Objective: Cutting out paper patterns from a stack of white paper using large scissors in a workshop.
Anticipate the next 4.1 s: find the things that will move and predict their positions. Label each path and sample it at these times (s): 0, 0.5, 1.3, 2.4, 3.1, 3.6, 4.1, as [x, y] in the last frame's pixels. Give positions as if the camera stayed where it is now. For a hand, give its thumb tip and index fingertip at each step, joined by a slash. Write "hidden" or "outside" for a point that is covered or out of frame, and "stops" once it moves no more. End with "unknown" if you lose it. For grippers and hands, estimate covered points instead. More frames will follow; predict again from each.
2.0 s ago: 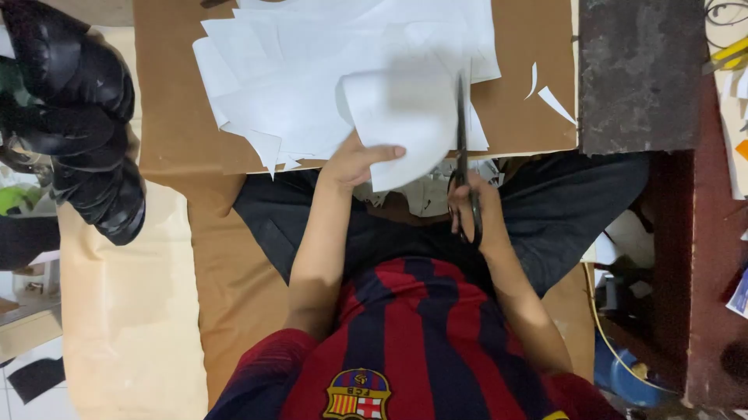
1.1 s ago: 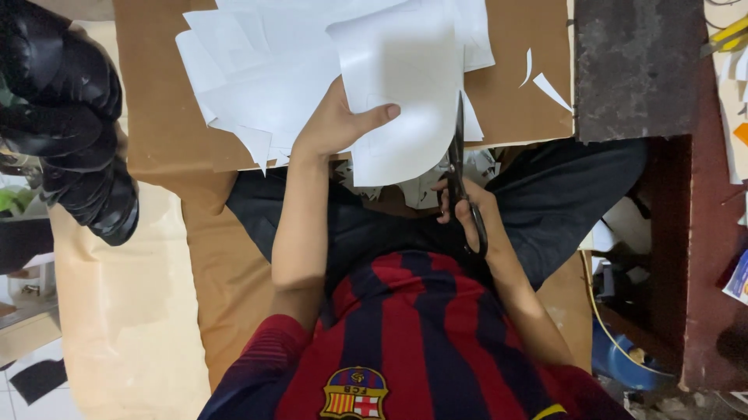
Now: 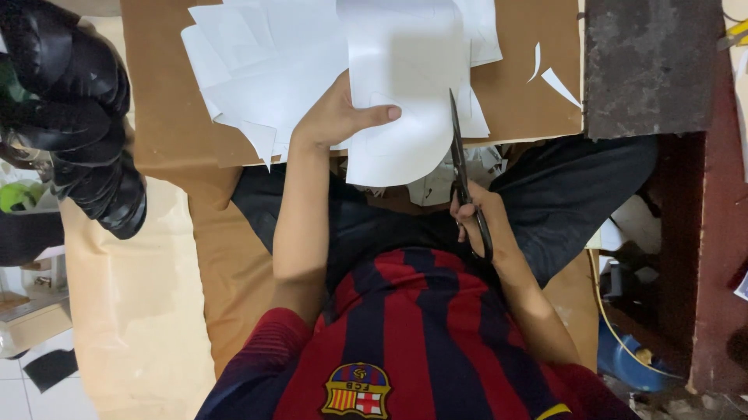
large black scissors: [460, 175] [458, 176] [452, 185] [446, 175] [445, 156] [462, 121] [468, 139]
white paper pattern piece: [403, 91] [415, 94] [421, 92] [434, 103] [432, 93] [391, 51] [392, 56]
left hand: [395, 120]/[393, 67] [414, 110]/[404, 37] [414, 109]/[410, 41] [424, 129]/[435, 71] [421, 126]/[441, 69] [379, 19]/outside [407, 104]/[374, 77]
right hand: [461, 212]/[455, 213] [462, 210]/[444, 204] [449, 213]/[449, 220] [438, 201]/[439, 200] [443, 178]/[444, 189] [458, 157]/[459, 158] [469, 155]/[460, 182]

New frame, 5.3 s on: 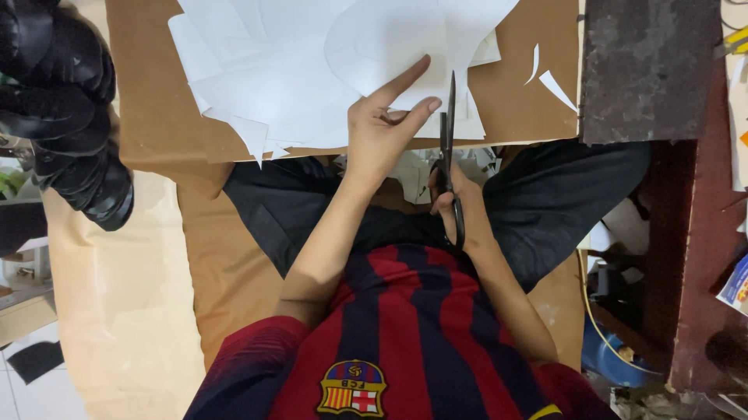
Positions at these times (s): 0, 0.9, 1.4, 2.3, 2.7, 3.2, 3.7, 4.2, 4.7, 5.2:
large black scissors: [448, 161] [449, 158] [449, 158] [459, 157] [459, 156] [465, 155] [466, 157] [465, 158] [475, 149] [473, 150]
white paper pattern piece: [397, 49] [398, 50] [399, 47] [419, 44] [418, 42] [428, 58] [432, 71] [432, 72] [439, 89] [438, 89]
left hand: [435, 105]/[424, 65] [441, 109]/[431, 68] [443, 108]/[431, 67] [446, 111]/[424, 60] [446, 109]/[424, 60] [424, 105]/[418, 67] [428, 121]/[420, 83] [428, 123]/[420, 82] [434, 140]/[431, 100] [432, 139]/[429, 100]
right hand: [444, 198]/[428, 171] [446, 198]/[430, 181] [440, 190]/[436, 203] [447, 183]/[439, 193] [443, 178]/[443, 200] [458, 187]/[442, 185] [452, 179]/[448, 193] [444, 174]/[447, 193] [454, 166]/[447, 180] [455, 164]/[452, 184]

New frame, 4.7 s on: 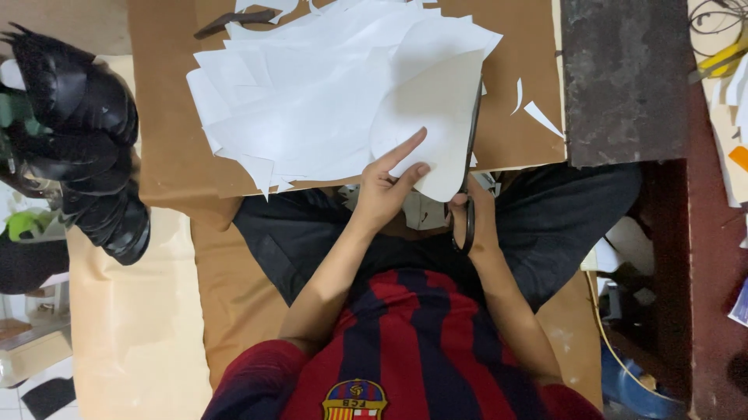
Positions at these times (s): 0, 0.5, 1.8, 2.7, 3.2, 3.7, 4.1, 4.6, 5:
large black scissors: [467, 175] [466, 175] [538, 128] [444, 209] [442, 200] [446, 205] [446, 205] [457, 224] [454, 214]
white paper pattern piece: [430, 123] [429, 123] [442, 125] [443, 81] [451, 75] [451, 83] [450, 79] [452, 92] [469, 118]
left hand: [428, 168]/[423, 133] [427, 168]/[422, 133] [394, 147]/[381, 105] [418, 124]/[402, 73] [427, 129]/[415, 80] [429, 135]/[418, 87] [431, 132]/[415, 79] [410, 149]/[441, 88] [428, 142]/[444, 96]
right hand: [448, 191]/[444, 205] [451, 189]/[449, 209] [470, 147]/[487, 129] [430, 241]/[429, 223] [427, 232]/[428, 214] [431, 238]/[432, 228] [436, 243]/[438, 241] [499, 258]/[454, 261] [450, 254]/[454, 254]

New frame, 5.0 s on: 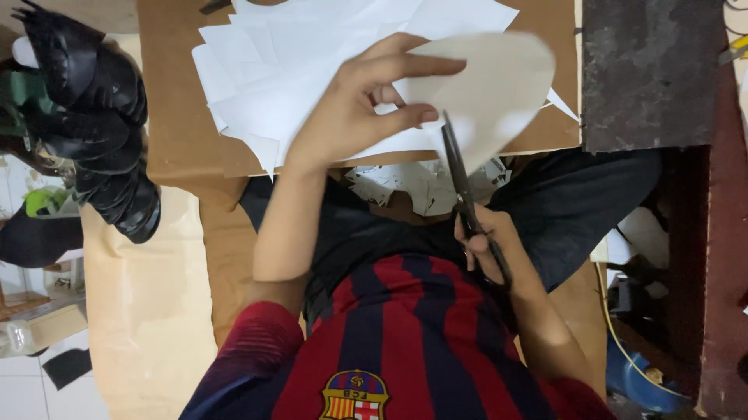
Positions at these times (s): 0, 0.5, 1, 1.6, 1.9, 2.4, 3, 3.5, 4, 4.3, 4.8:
large black scissors: [463, 198] [453, 201] [453, 199] [455, 202] [455, 202] [456, 203] [448, 215] [456, 209] stops
white paper pattern piece: [482, 93] [480, 114] [481, 124] [488, 126] [487, 127] [473, 124] [469, 143] [474, 119] [468, 99] stops
left hand: [436, 120]/[455, 69] [437, 126]/[446, 78] [438, 144]/[424, 150] [440, 151]/[427, 148] [440, 153]/[423, 153] [439, 156]/[417, 158] [413, 179]/[455, 124] [429, 159]/[448, 114] [421, 160]/[443, 99] [426, 157]/[445, 97] [431, 160]/[448, 93]
right hand: [457, 239]/[461, 240] [446, 243]/[444, 235] [462, 249]/[437, 231] [456, 252]/[437, 223] [452, 250]/[438, 224] [452, 247]/[447, 241] [480, 264]/[449, 258] [482, 257]/[458, 249] [473, 253]/[455, 250] [453, 252]/[449, 244] [450, 249]/[452, 246]

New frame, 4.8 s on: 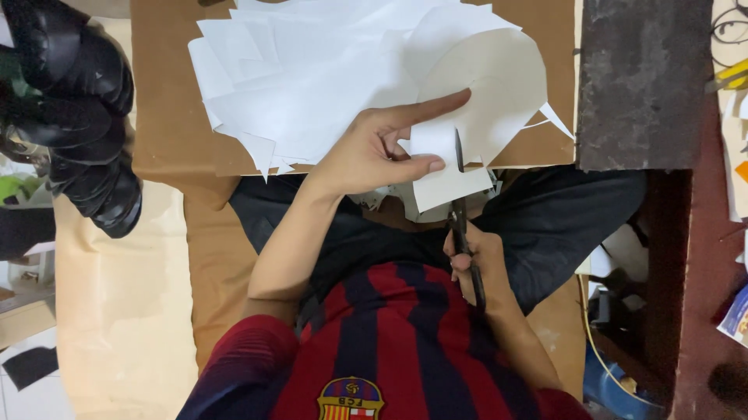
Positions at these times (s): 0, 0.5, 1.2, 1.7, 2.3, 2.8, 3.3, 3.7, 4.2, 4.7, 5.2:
large black scissors: [459, 216] [456, 228] [457, 237] [457, 231] [460, 224] [459, 225] [461, 226] [458, 229] [458, 222] stops
white paper pattern piece: [477, 111] [469, 134] [465, 143] [462, 158] [466, 155] [472, 156] [474, 149] [473, 140] [478, 135] [473, 126] [471, 128]
left hand: [437, 170]/[458, 105] [442, 172]/[456, 114] [449, 174]/[450, 118] [439, 161]/[444, 112] [437, 154]/[437, 117] [440, 172]/[458, 115] [445, 172]/[454, 120] [436, 164]/[446, 111] [442, 166]/[446, 111] [432, 160]/[438, 104] [438, 164]/[443, 105]
right hand: [449, 259]/[449, 255] [463, 261]/[438, 243] [459, 254]/[446, 251] [458, 253]/[434, 268] [476, 266]/[441, 250] [471, 269]/[441, 230] [478, 259]/[446, 220] [489, 269]/[437, 219] [483, 262]/[435, 216] [506, 266]/[441, 259] [495, 262]/[451, 252]

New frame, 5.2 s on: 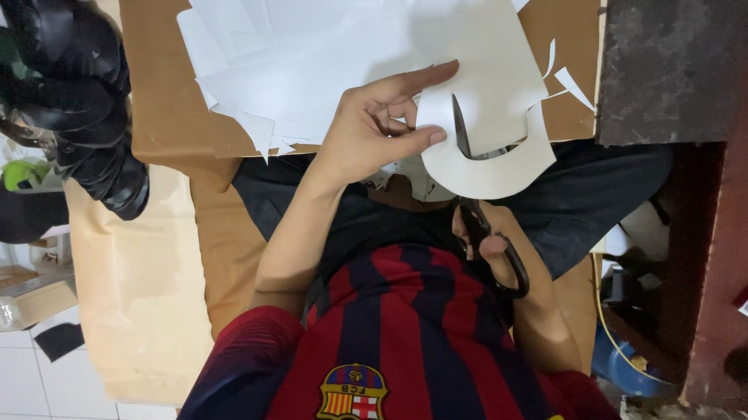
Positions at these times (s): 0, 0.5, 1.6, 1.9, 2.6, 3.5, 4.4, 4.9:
white paper pattern piece: [482, 99] [479, 97] [465, 107] [464, 112] [458, 119] [463, 142] [479, 147] [491, 126]
left hand: [445, 140]/[450, 74] [445, 129]/[445, 60] [430, 124]/[423, 86] [444, 140]/[444, 79] [450, 139]/[438, 72] [440, 116]/[431, 106] [446, 134]/[435, 124] [445, 152]/[433, 86]
right hand: [505, 246]/[459, 234] [517, 241]/[456, 240] [493, 247]/[458, 242] [497, 242]/[441, 213] [457, 231]/[459, 250] [460, 256]/[443, 232] [493, 240]/[456, 176] [495, 243]/[440, 204]

